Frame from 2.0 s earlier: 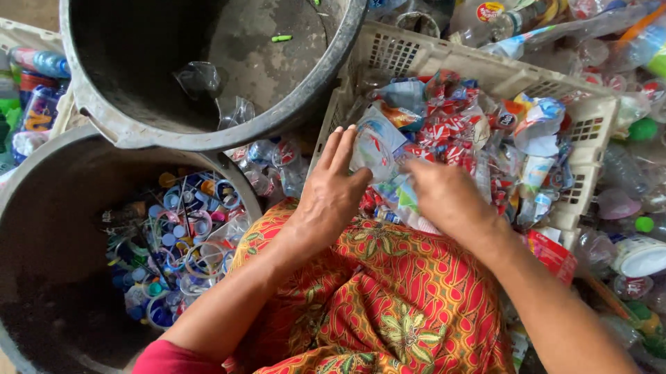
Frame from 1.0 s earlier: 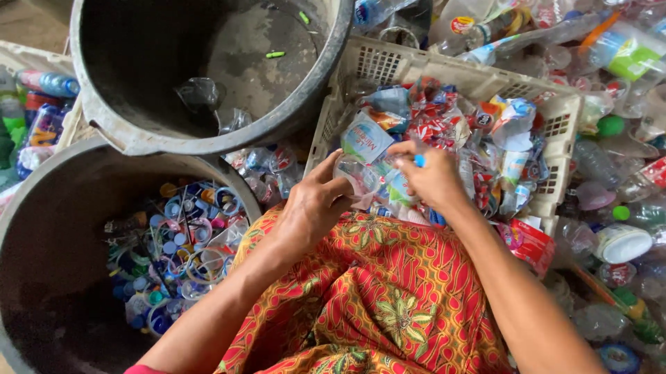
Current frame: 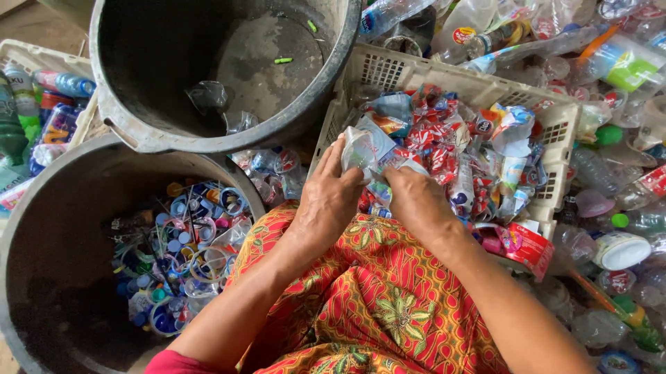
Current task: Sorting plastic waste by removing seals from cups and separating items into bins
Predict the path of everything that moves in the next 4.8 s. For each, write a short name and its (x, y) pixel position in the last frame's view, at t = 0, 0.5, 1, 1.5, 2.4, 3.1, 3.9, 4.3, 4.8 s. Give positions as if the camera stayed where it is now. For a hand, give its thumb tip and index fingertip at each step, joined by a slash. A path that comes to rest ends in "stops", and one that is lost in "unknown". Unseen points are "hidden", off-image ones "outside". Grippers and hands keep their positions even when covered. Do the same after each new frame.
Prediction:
blue utility knife: (440, 202) (459, 215) (446, 201) (428, 181) (464, 154) (444, 149) (297, 106) (552, 214) (577, 206)
clear plastic cup: (359, 152) (359, 157) (355, 162) (355, 160) (365, 167) (373, 203) (202, 74) hidden hidden
left hand: (361, 178)/(362, 177) (359, 186)/(361, 189) (356, 191)/(357, 194) (357, 188)/(360, 186) (369, 199)/(370, 199) (372, 231)/(369, 239) (248, 127)/(237, 94) (385, 201)/(396, 185) (484, 276)/(499, 263)
right hand: (404, 183)/(386, 173) (402, 182)/(384, 176) (408, 189)/(389, 185) (394, 172)/(389, 163) (429, 152)/(432, 135) (412, 138)/(414, 144) (257, 90)/(266, 67) (578, 174)/(561, 159) (559, 203)/(570, 206)

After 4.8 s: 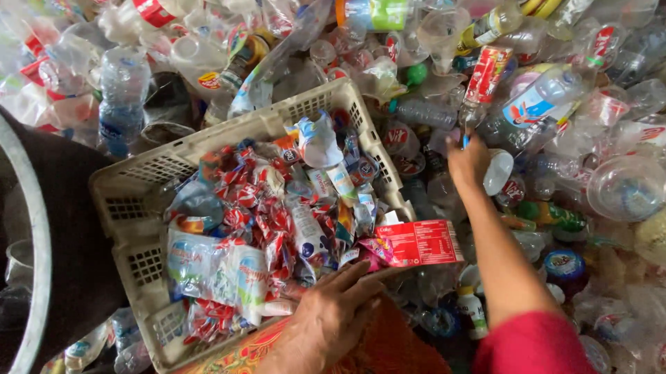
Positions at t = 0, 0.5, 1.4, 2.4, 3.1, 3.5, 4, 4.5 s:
blue utility knife: (465, 139) (488, 165) outside hidden outside outside outside outside
plastic cup with pink rim: hidden (438, 147) outside outside outside outside outside outside
left hand: (372, 304)/(381, 280) (353, 294)/(351, 252) outside outside outside outside outside outside
right hand: (450, 145)/(461, 142) (455, 161)/(465, 152) outside/(180, 351) outside outside outside/(181, 371) outside outside

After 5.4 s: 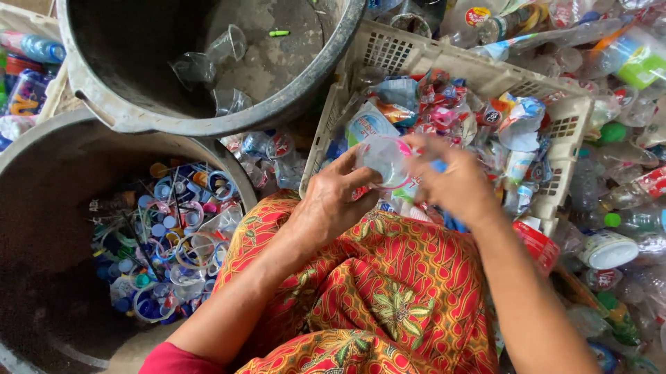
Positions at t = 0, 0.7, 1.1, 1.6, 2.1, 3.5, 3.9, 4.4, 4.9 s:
blue utility knife: (439, 169) (469, 186) (453, 188) (428, 191) (416, 154) (551, 214) (580, 188) (527, 248) (437, 266)
plastic cup with pink rim: (383, 163) (368, 173) (386, 200) (379, 199) (325, 165) hidden hidden hidden hidden
clear Vit water cup: hidden hidden hidden hidden hidden (529, 177) (553, 181) (480, 242) (395, 243)
red Vit cup seal: hidden hidden hidden hidden hidden (529, 172) (505, 184) (462, 205) (378, 156)
left hand: (376, 193)/(381, 184) (370, 198)/(368, 201) (380, 221)/(375, 225) (377, 233)/(372, 230) (334, 203)/(330, 147) (485, 288)/(502, 268) (486, 285)/(502, 262) (476, 270)/(472, 210) (418, 278)/(398, 234)
right hand: (412, 153)/(412, 147) (420, 156)/(407, 156) (431, 156)/(419, 150) (407, 180)/(400, 177) (379, 142)/(375, 122) (535, 205)/(538, 212) (561, 189)/(568, 189) (507, 230)/(503, 209) (411, 254)/(410, 249)

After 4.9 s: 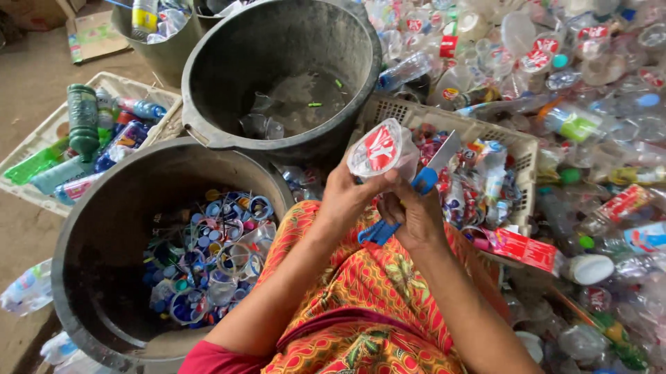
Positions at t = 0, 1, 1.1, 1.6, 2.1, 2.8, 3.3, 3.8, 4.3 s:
blue utility knife: (414, 190) (415, 217) (431, 204) (395, 172) (394, 173) (431, 220) (429, 202) (406, 190) (426, 201)
clear Vit water cup: (383, 152) (371, 179) (366, 174) (383, 188) (383, 183) (392, 202) (394, 190) (385, 203) (395, 189)
red Vit cup seal: (378, 149) (372, 175) (366, 170) (372, 185) (377, 192) (384, 201) (387, 192) (392, 201) (397, 210)
left hand: (397, 172)/(386, 155) (369, 157)/(375, 143) (367, 153)/(373, 139) (382, 162)/(386, 152) (388, 165)/(392, 159) (410, 242)/(398, 163) (403, 217)/(390, 155) (391, 223)/(386, 168) (400, 222)/(396, 167)
right hand: (396, 180)/(396, 181) (433, 172)/(404, 185) (431, 179)/(423, 172) (407, 191)/(397, 162) (404, 193)/(394, 169) (408, 194)/(413, 189) (404, 187)/(408, 173) (380, 186)/(384, 184) (395, 203)/(396, 193)

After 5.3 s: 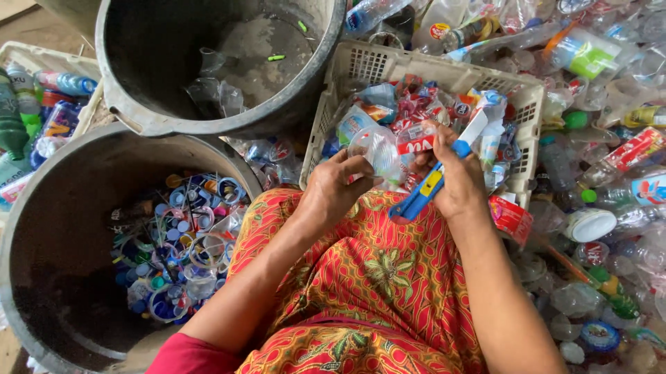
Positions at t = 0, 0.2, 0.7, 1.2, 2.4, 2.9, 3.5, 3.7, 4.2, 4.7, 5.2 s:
blue utility knife: (437, 177) (440, 173) (431, 169) (415, 141) (398, 193) (459, 122) (416, 164) (416, 173) (473, 202) (501, 186) (471, 191)
clear Vit water cup: (377, 153) (382, 158) (378, 141) (376, 147) (361, 206) (347, 177) (361, 147) (365, 143) (359, 144) (356, 161) (357, 146)
red Vit cup seal: (415, 142) (407, 154) (398, 134) (399, 132) hidden hidden hidden hidden hidden hidden hidden
left hand: (377, 182)/(374, 177) (377, 177)/(377, 177) (375, 171)/(375, 166) (380, 170)/(377, 174) (368, 174)/(362, 182) (348, 164)/(343, 160) (358, 169)/(360, 165) (361, 166)/(360, 161) (355, 167)/(354, 173) (348, 184)/(350, 180) (344, 171)/(349, 172)
right hand: (435, 135)/(428, 126) (411, 159)/(417, 138) (400, 149)/(408, 139) (399, 124)/(405, 128) (391, 150)/(394, 157) (435, 121)/(439, 119) (389, 138)/(384, 129) (409, 173)/(396, 158) (415, 171)/(392, 158) (432, 158)/(414, 149) (407, 165)/(389, 163)

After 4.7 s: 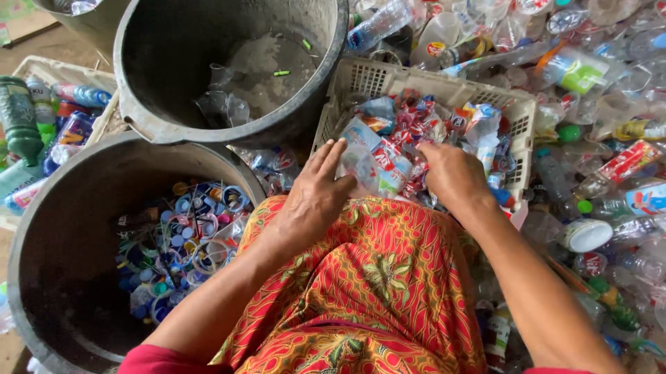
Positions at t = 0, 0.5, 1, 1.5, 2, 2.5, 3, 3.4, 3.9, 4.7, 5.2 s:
blue utility knife: (497, 195) (468, 200) (408, 164) (425, 147) (336, 76) (353, 108) (508, 306) (525, 208) (539, 223) (486, 158) (437, 168)
clear Vit water cup: (357, 166) (358, 152) (361, 165) (336, 173) (212, 105) hidden hidden hidden hidden hidden hidden
clear cup with red seal: hidden hidden hidden hidden hidden hidden hidden hidden (509, 211) (396, 150) (384, 178)
left hand: (349, 189)/(351, 185) (345, 176)/(350, 177) (352, 186)/(355, 186) (342, 196)/(339, 189) (222, 134)/(218, 108) (253, 115)/(249, 90) (434, 256)/(452, 240) (435, 289)/(449, 264) (438, 278)/(450, 255) (399, 185)/(389, 125) (370, 205)/(382, 161)
right hand: (431, 166)/(413, 158) (407, 172)/(389, 170) (382, 166)/(384, 149) (411, 152)/(418, 140) (318, 84)/(326, 91) (325, 96)/(322, 74) (504, 283)/(496, 297) (505, 206)/(508, 205) (525, 217)/(526, 215) (455, 144)/(445, 128) (409, 171)/(409, 163)

